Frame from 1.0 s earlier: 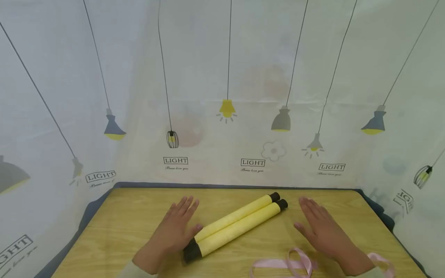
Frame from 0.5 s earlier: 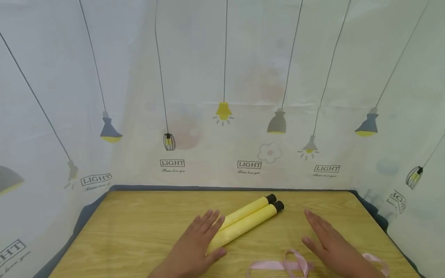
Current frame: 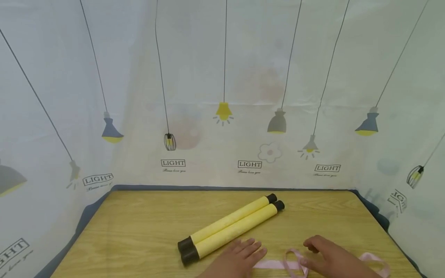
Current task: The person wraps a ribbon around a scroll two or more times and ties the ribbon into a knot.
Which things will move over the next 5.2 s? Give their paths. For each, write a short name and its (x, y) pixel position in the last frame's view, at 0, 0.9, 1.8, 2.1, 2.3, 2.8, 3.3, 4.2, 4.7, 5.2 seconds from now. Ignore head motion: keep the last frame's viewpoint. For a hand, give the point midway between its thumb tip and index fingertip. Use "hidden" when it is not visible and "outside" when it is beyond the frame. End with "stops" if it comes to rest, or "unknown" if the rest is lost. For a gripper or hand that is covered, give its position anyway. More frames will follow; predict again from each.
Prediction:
pink ribbon: (295, 265) (294, 266) (282, 248) (267, 254) (256, 244) (243, 251) (244, 254) (242, 269) stops
left hand: (263, 257) outside (235, 241) (212, 236) (194, 238) (149, 246) (126, 251) (125, 264) (125, 263) (136, 244)
right hand: (298, 246) (306, 272) (305, 250) (311, 246) (317, 243) (333, 241) (354, 231) (348, 252) (350, 251) (341, 238)

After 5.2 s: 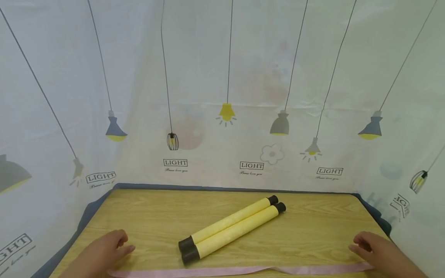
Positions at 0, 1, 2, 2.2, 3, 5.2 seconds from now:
yellow scroll with black ends: (236, 228) (236, 228) (236, 226) (236, 226) (238, 224) (244, 267)
pink ribbon: (243, 270) (246, 270) (247, 270) (247, 270) (246, 270) (267, 267)
left hand: (137, 242) (230, 220) (234, 226) (234, 226) (236, 224) (240, 268)
right hand: (342, 241) (298, 260) (301, 266) (300, 266) (300, 266) (298, 263)

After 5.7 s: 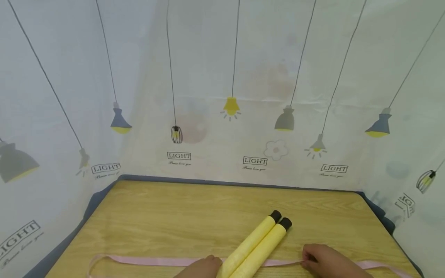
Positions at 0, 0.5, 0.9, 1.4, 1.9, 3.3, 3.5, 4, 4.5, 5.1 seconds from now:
yellow scroll with black ends: (245, 261) (245, 261) (245, 261) (245, 261) (245, 261) (250, 248) (250, 244) stops
pink ribbon: (270, 263) (271, 261) (272, 261) (229, 257) (229, 257) (212, 247) (212, 247) (212, 247) (231, 248) (230, 248)
right hand: (299, 258) (298, 256) (299, 256) (299, 257) (282, 262) (256, 224) (255, 221) (256, 219) (264, 228) (282, 257)

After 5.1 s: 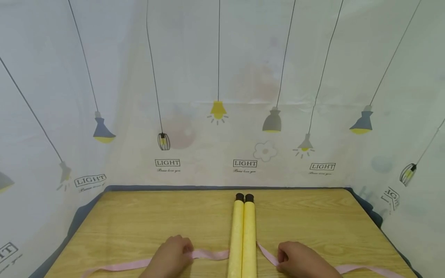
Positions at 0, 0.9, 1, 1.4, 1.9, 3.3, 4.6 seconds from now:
pink ribbon: (224, 254) (224, 250) (224, 249) (225, 248) (225, 247) (227, 245) (238, 224)
left hand: (195, 249) (192, 241) (192, 240) (194, 238) (194, 233) (208, 225) (239, 217)
right hand: (276, 259) (291, 243) (294, 243) (303, 242) (311, 240) (298, 229) (241, 207)

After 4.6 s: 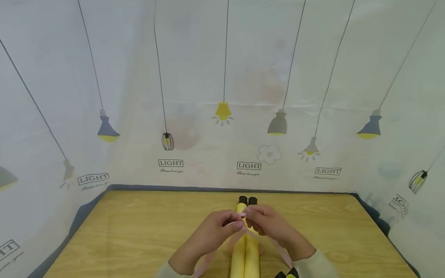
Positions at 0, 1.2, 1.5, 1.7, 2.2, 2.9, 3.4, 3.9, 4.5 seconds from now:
pink ribbon: (242, 228) (240, 235) (240, 235) (241, 235) (244, 236) (245, 235) (245, 233) (245, 234) (246, 238)
left hand: (243, 220) (235, 215) (234, 214) (235, 214) (241, 223) (233, 212) (221, 201) (203, 194) (198, 196)
right hand: (245, 210) (243, 230) (243, 227) (243, 224) (242, 217) (252, 218) (254, 217) (255, 214) (285, 201)

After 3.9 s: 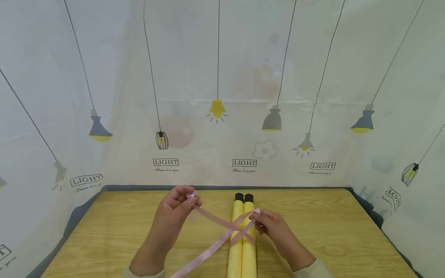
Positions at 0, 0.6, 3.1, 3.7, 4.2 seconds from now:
pink ribbon: (241, 231) (242, 235) (243, 242) stops
left hand: (198, 193) (193, 195) (274, 267) (239, 237) (240, 241)
right hand: (251, 211) (280, 198) (308, 204) stops

